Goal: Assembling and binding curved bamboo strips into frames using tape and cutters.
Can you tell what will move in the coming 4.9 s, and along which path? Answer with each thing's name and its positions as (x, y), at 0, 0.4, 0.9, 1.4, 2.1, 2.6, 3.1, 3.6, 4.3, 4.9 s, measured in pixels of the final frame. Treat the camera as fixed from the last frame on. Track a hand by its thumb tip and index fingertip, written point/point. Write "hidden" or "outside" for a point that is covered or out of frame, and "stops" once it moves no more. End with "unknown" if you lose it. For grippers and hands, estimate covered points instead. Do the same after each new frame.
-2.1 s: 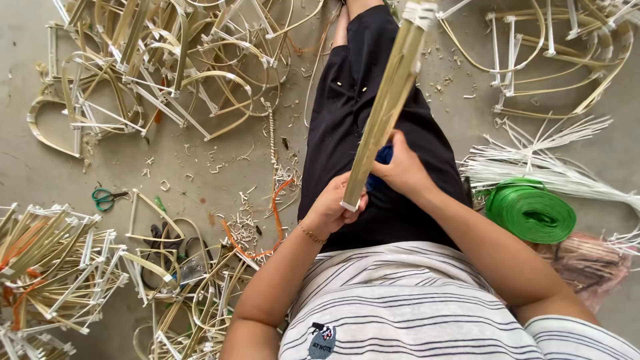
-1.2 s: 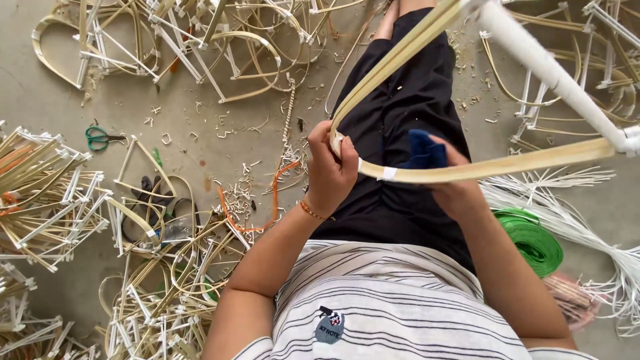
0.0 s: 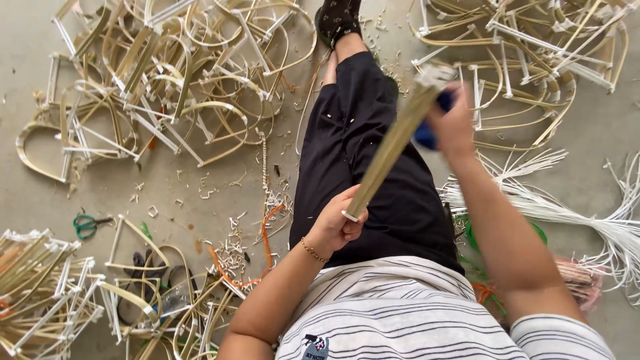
blue cloth: (432, 122) (415, 133) (381, 163) (375, 167) (526, 242) (517, 239) stops
D-shaped bamboo frame with white crossbar: (398, 140) (380, 140) (399, 179) (393, 175) (272, 4) (272, 4) hidden hidden hidden hidden
D-shaped bamboo frame with white crossbar: (458, 55) (458, 55) (458, 55) (458, 55) (458, 55) (458, 55) (483, 74) (382, 141) (376, 181) (369, 188)
left hand: (364, 204)/(373, 194) (361, 206)/(366, 196) (357, 191)/(370, 175) (356, 192)/(361, 181) (242, 112)/(244, 116) (326, 188)/(328, 185) (375, 136)/(367, 117) (329, 154)/(331, 132) (311, 159)/(298, 134) (305, 152)/(309, 140)
right hand: (412, 104)/(433, 93) (398, 128)/(416, 102) (383, 158)/(388, 136) (375, 158)/(382, 145) (516, 242)/(539, 233) (475, 132)/(477, 104) (519, 138)/(499, 149) (411, 229)/(412, 226) (420, 189)/(417, 166) (412, 226)/(421, 202)

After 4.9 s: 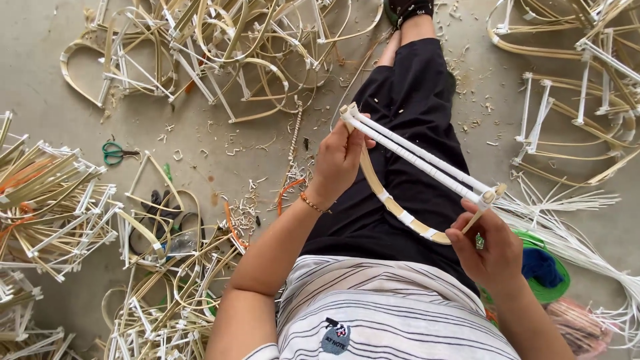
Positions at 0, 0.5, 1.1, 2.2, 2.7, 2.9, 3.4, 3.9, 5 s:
D-shaped bamboo frame with white crossbar: (415, 180) (370, 157) (368, 207) (392, 210) (360, 178) (305, 185) (328, 256) (330, 273) (259, 19)
red-handled cutters: (453, 229) (453, 229) (453, 229) (453, 229) (453, 229) (443, 231) (476, 232) (421, 226) (500, 174)
left hand: (362, 127)/(368, 116) (376, 96)/(378, 95) (415, 241)/(424, 220) (421, 245)/(439, 230) (366, 104)/(374, 85) (360, 125)/(372, 115) (383, 180)/(397, 177) (382, 198)/(393, 200) (234, 57)/(242, 60)
right hand: (451, 228)/(469, 206) (531, 207)/(532, 189) (428, 205)/(433, 225) (443, 225)/(429, 240) (446, 251)/(470, 246) (449, 246)/(464, 243) (462, 265)/(461, 234) (425, 271)/(418, 213) (473, 205)/(478, 189)

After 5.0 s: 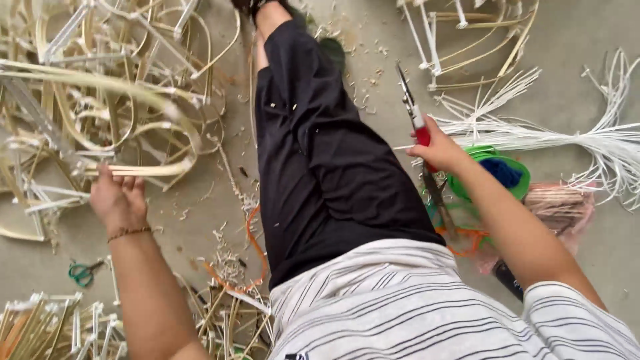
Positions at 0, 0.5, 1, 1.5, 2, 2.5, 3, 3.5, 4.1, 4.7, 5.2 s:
blue cloth: (502, 172) (502, 172) (502, 172) hidden hidden hidden hidden (492, 177) (359, 153) (361, 200) (373, 121)
D-shaped bamboo frame with white crossbar: (95, 120) (126, 79) hidden hidden hidden hidden hidden hidden hidden hidden hidden
red-handled cutters: (414, 112) (403, 142) (403, 142) (403, 142) (403, 142) (403, 142) (403, 142) (403, 142) hidden hidden hidden
D-shaped bamboo frame with white crossbar: (462, 30) (479, 24) (410, 95) (341, 190) (326, 200) (349, 202) (443, 194) (358, 136) (375, 157) (337, 167) (356, 174)
left hand: (103, 165)/(115, 161) (300, 186)/(281, 171) (304, 161)/(282, 139) (270, 158)/(263, 136) (264, 211)/(254, 174) (313, 262)/(292, 227) (357, 200)/(365, 181) (349, 191)/(361, 178) (344, 206)/(349, 182) (339, 216)/(346, 199) (340, 227)/(348, 203)
right hand: (408, 154)/(405, 135) (433, 107)/(434, 100) (452, 85)/(472, 68) (406, 154)/(429, 145) (399, 152)/(399, 111) (403, 143)/(395, 105) (427, 137)/(418, 123) (495, 173)/(518, 161) (361, 134)/(371, 114) (346, 158)/(348, 145) (374, 94)/(375, 96)

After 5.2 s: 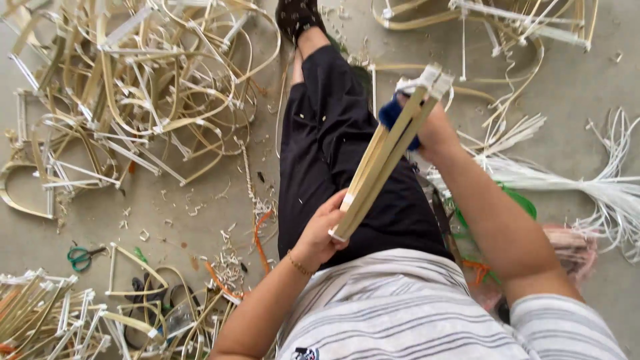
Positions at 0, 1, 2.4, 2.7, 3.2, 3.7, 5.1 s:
blue cloth: (398, 120) (388, 144) (354, 180) (362, 189) (352, 170) (377, 158) (345, 167)
D-shaped bamboo frame with white crossbar: (388, 150) (370, 164) (380, 156) (352, 157) (363, 200) (304, 147) (378, 123)
left hand: (350, 218)/(361, 197) (355, 215)/(363, 199) (350, 189)/(357, 174) (347, 189)/(353, 183) (355, 192)/(360, 171) (314, 154)/(313, 146) (342, 198)/(350, 172)
right hand: (401, 97)/(402, 100) (395, 107)/(385, 106) (347, 166)/(355, 161) (347, 170)/(345, 159) (355, 153)/(361, 152) (371, 143)/(376, 147) (344, 158)/(360, 139)

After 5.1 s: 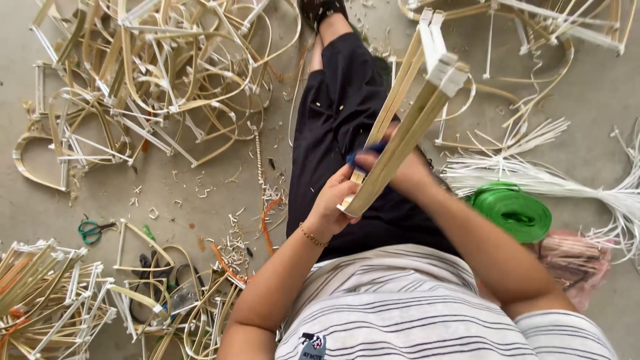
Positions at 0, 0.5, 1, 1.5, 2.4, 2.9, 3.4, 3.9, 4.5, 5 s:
blue cloth: (368, 156) (425, 94) (403, 162) (504, 218) (509, 211) (509, 211) (509, 211) (509, 211) (509, 211) (517, 220)
D-shaped bamboo frame with white crossbar: (405, 115) (404, 131) (395, 138) (408, 98) (380, 150) hidden hidden hidden hidden hidden
D-shaped bamboo frame with white crossbar: (435, 90) (435, 90) (435, 90) (435, 90) (435, 90) (435, 90) (438, 76) (355, 139) (335, 151) (406, 149)
left hand: (359, 187)/(369, 163) (364, 201)/(377, 176) (369, 196)/(377, 190) (358, 172)/(361, 150) (314, 126)/(308, 109) (269, 141)/(257, 137) (315, 170)/(306, 157) (329, 137)/(328, 115) (330, 147)/(335, 136) (371, 184)/(377, 171)
right hand: (366, 148)/(384, 130) (426, 64)/(449, 57) (389, 152)/(410, 122) (468, 187)/(494, 159) (422, 175)/(431, 137) (408, 138)/(409, 127) (468, 85)/(481, 92) (447, 180)/(442, 152) (400, 208)/(399, 181) (526, 212)/(558, 203)

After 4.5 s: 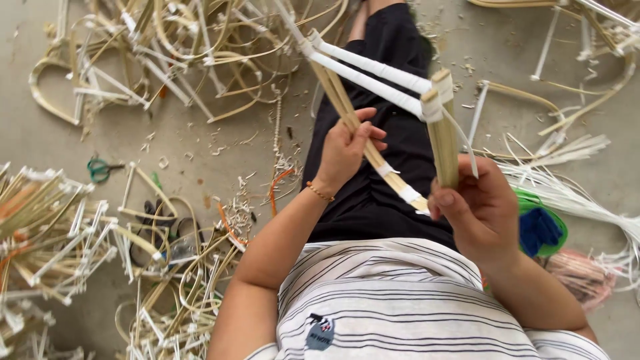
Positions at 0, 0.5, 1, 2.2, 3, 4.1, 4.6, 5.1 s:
blue cloth: (538, 230) (540, 233) (444, 183) (433, 176) (462, 116) (451, 168) (458, 147) (420, 167)
D-shaped bamboo frame with white crossbar: (385, 125) (443, 141) (461, 129) (445, 137) (461, 154) (447, 83) (420, 95) (459, 112)
left hand: (368, 125)/(373, 115) (400, 171)/(406, 160) (417, 182)/(428, 159) (402, 182)/(413, 170) (402, 194)/(416, 170) (358, 130)/(349, 93) (391, 169)/(400, 151) (396, 185)/(412, 162)
right hand: (439, 195)/(443, 168) (550, 226)/(587, 222) (434, 160)/(448, 153) (435, 120)/(460, 102) (466, 91)/(461, 98) (479, 139)/(444, 134) (459, 130)/(471, 117) (424, 131)/(445, 118)

